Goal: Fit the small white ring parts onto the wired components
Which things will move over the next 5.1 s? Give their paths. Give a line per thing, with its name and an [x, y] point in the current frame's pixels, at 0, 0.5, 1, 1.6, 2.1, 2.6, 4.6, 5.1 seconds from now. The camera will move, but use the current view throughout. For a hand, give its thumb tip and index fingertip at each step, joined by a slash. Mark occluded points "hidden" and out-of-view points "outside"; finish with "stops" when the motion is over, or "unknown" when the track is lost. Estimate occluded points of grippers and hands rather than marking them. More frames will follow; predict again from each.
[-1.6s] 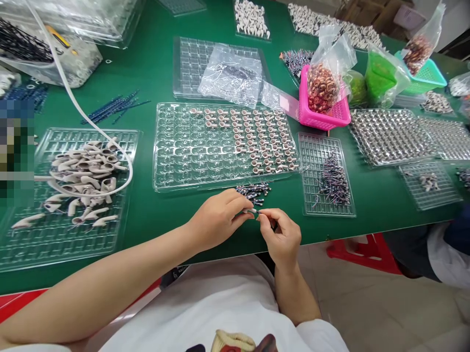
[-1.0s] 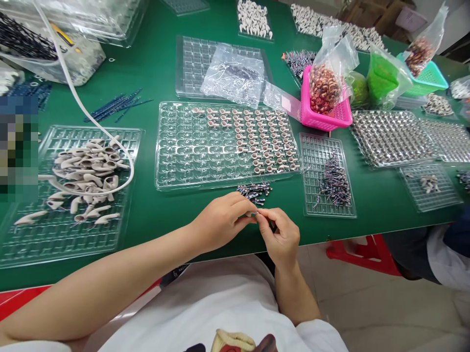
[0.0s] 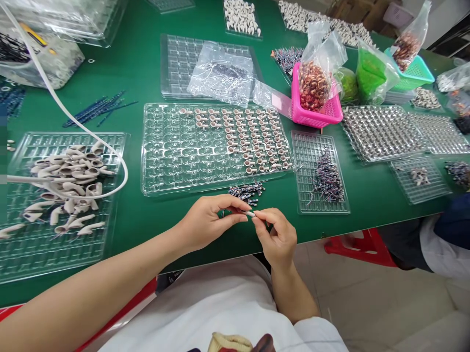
left hand: [246, 216]/[250, 212] [246, 219]/[251, 214] [250, 222]/[252, 211] [246, 216]/[246, 211] [239, 214]/[239, 218] [235, 213]/[233, 220] [244, 191]/[219, 199] unknown
right hand: [257, 220]/[254, 216] [256, 223]/[254, 218] [259, 219]/[257, 219] [261, 216]/[259, 220] [257, 218]/[256, 221] [262, 217]/[262, 224] [25, 110]/[25, 114] outside

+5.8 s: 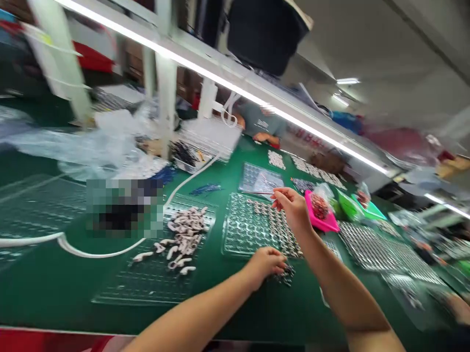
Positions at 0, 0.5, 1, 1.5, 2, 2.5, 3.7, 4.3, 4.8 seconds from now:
white earbud shell: hidden [294, 265] [298, 277] [290, 269] [291, 269] [290, 266] [289, 268] [287, 268] [294, 280]
metal tweezers: [264, 195] [287, 272] [293, 304] [323, 295] [317, 298] [315, 293] [324, 291] [305, 288] [305, 281]
left hand: [290, 257]/[283, 257] [296, 267]/[292, 270] [301, 279]/[298, 280] [294, 263]/[290, 267] [293, 264]/[290, 266] [293, 266]/[290, 268] [292, 261]/[288, 266] [293, 262]/[285, 267] [298, 278]/[292, 284]
right hand: [277, 192]/[274, 192] [296, 289]/[294, 284] [292, 300]/[287, 303] [308, 291]/[310, 282] [300, 289]/[298, 280] [301, 284]/[295, 279] [314, 292]/[306, 289] [303, 289]/[312, 277] [297, 288]/[294, 275]

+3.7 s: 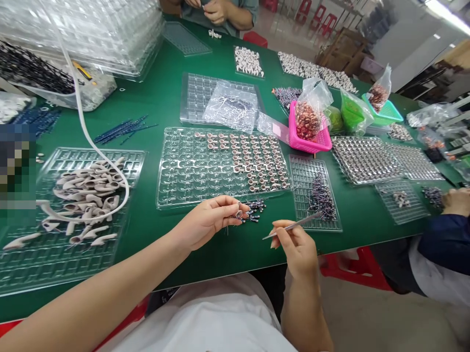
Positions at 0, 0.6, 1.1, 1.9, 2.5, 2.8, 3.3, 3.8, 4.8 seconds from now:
white earbud shell: [239, 214] [239, 213] [247, 226] [248, 226] [249, 222] [249, 225] [252, 225] [237, 230] hidden
metal tweezers: [294, 225] [278, 219] [276, 213] stops
left hand: [243, 205]/[242, 210] [245, 205]/[239, 212] [250, 225]/[245, 230] [247, 228]/[251, 224] [243, 223]/[245, 227] [249, 227]/[242, 234] [245, 225]/[244, 217] [232, 236]/[237, 230] [240, 170]/[235, 171]
right hand: [279, 228]/[272, 225] [274, 221]/[288, 207] [252, 232]/[249, 219] [253, 229]/[251, 226] [255, 228]/[252, 225] [255, 230]/[252, 228] [258, 230]/[257, 226] [248, 240]/[243, 228] [259, 244]/[254, 236]

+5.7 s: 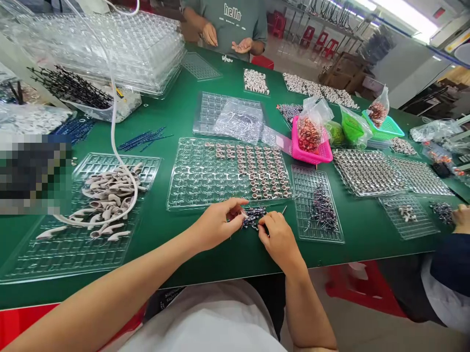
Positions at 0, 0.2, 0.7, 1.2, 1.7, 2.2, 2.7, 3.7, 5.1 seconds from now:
white earbud shell: [241, 212] [243, 218] [244, 218] [235, 221] [236, 223] [236, 226] [240, 223] [248, 218] [250, 221]
left hand: [244, 217]/[249, 207] [244, 218]/[247, 220] [247, 219]/[244, 229] [249, 225]/[243, 233] [253, 224]/[248, 233] [251, 227]/[248, 235] [246, 227]/[246, 233] [250, 222]/[256, 217] [252, 224]/[253, 218]
right hand: [263, 226]/[259, 228] [267, 231]/[264, 234] [257, 237]/[254, 231] [257, 235]/[255, 228] [259, 234]/[257, 233] [263, 234]/[260, 234] [267, 232]/[263, 232] [270, 232]/[267, 231] [270, 227]/[266, 233]

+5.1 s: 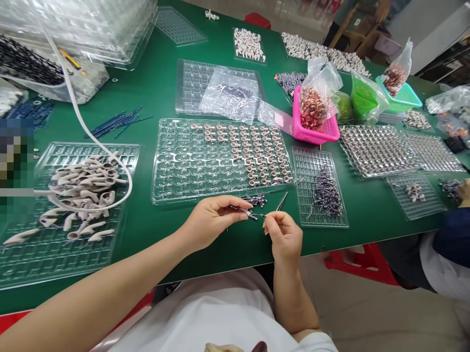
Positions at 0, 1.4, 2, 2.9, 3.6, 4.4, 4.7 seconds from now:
white earbud shell: [247, 212] [248, 215] [251, 218] [253, 223] [257, 217] [252, 220] [199, 184]
left hand: [249, 216]/[250, 208] [245, 217]/[253, 214] [248, 219]/[254, 216] [251, 225]/[257, 222] [251, 228]/[254, 216] [243, 220]/[247, 223] [185, 184]/[193, 188]
right hand: [269, 217]/[265, 222] [261, 222]/[257, 223] [258, 223]/[254, 217] [257, 225]/[256, 222] [265, 221]/[264, 227] [262, 223]/[260, 227] [261, 223]/[258, 222]

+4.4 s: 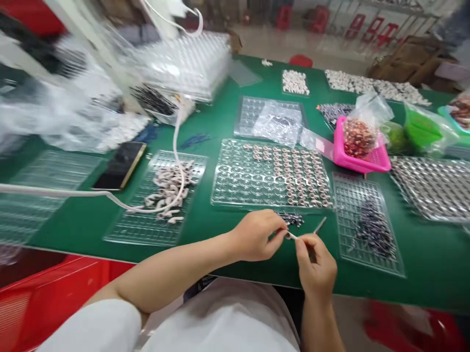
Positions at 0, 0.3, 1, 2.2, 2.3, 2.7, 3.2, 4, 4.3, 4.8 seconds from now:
white earbud shell: [291, 236] [254, 193] hidden hidden hidden hidden hidden hidden hidden hidden
left hand: [283, 232]/[286, 236] [245, 191]/[248, 196] [244, 165]/[244, 159] [286, 226]/[288, 217] [283, 224]/[287, 221] [273, 223]/[284, 220] [284, 239]/[283, 242] [289, 233]/[281, 239] [290, 233]/[283, 239] [286, 233]/[286, 238]
right hand: [300, 240]/[297, 244] [300, 240]/[295, 239] [299, 243]/[293, 246] [292, 238]/[290, 238] [294, 240]/[291, 243] [302, 247]/[299, 249] [293, 247]/[289, 246] [295, 244]/[294, 236] [294, 244]/[293, 239] [300, 243]/[296, 244]

